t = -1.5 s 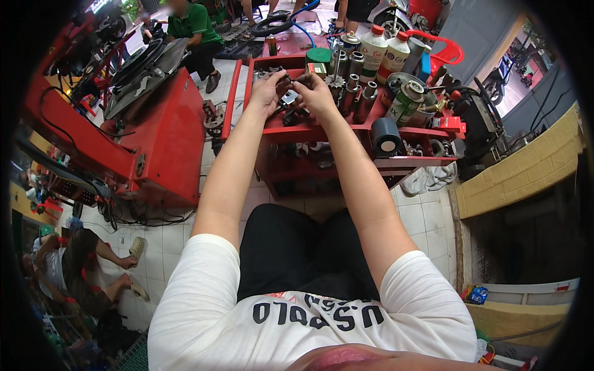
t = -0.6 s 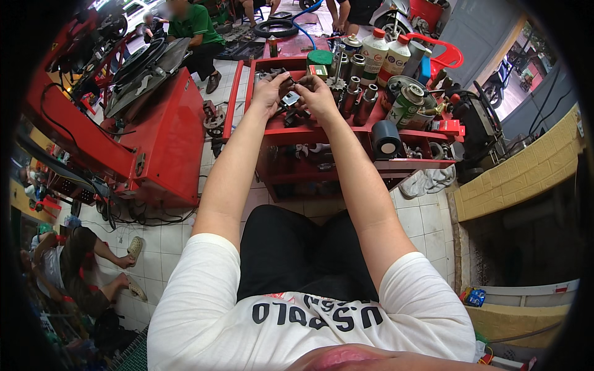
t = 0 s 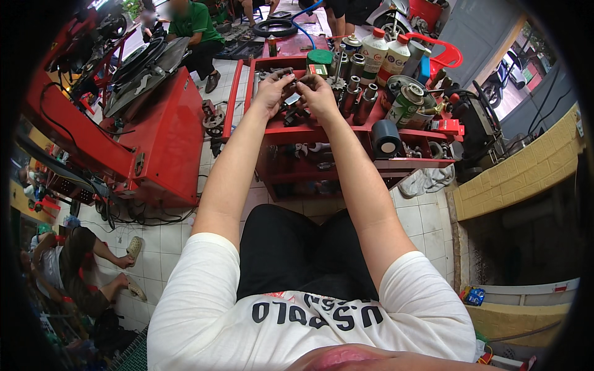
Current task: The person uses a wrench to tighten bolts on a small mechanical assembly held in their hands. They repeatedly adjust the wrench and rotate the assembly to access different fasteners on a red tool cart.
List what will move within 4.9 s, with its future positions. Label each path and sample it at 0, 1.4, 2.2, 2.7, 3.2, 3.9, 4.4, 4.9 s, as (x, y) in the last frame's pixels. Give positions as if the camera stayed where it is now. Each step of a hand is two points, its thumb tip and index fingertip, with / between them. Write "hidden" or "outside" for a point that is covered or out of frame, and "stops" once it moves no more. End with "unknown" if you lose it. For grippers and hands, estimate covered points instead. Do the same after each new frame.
left hand: (291, 75)/(289, 71) (287, 72)/(291, 78) (291, 75)/(293, 81) (299, 82)/(299, 81) (305, 87)/(304, 83) (278, 101)/(278, 96) (279, 103)/(276, 97) (281, 105)/(281, 96)
right hand: (298, 84)/(300, 82) (297, 89)/(296, 78) (298, 82)/(299, 81) (305, 78)/(308, 80) (311, 75)/(306, 89) (287, 91)/(292, 94) (288, 99)/(292, 96) (290, 100)/(296, 95)

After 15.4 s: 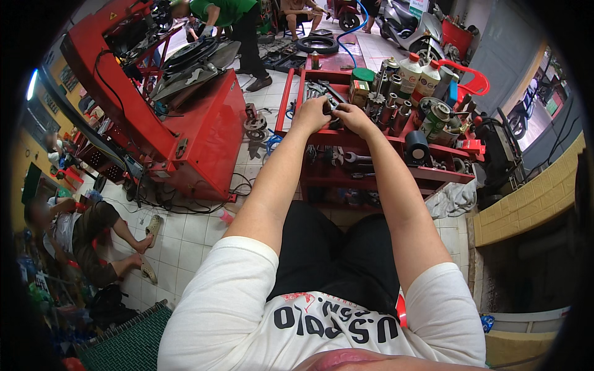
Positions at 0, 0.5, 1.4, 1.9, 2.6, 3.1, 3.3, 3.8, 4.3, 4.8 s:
right hand: (334, 112)/(334, 113) (340, 108)/(341, 113) (334, 112)/(337, 111) (350, 103)/(357, 101) (347, 100)/(347, 105) (345, 97)/(346, 107) (344, 99)/(346, 108) (340, 119)/(344, 115) (329, 120)/(332, 113) (332, 120)/(337, 115)

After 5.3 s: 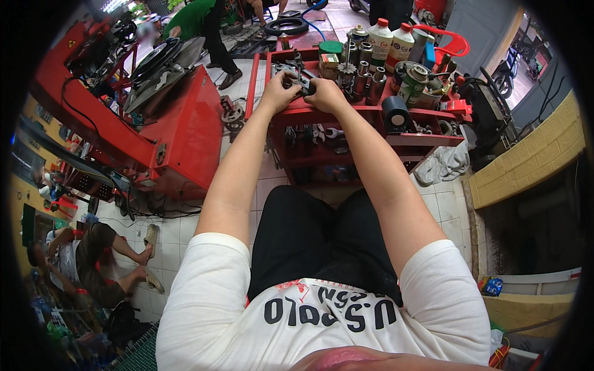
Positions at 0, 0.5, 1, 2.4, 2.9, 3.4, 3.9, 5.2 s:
right hand: (305, 99)/(310, 89) (303, 101)/(308, 95) (304, 99)/(305, 87) (305, 87)/(309, 90) (303, 88)/(309, 91) (305, 87)/(309, 90) stops

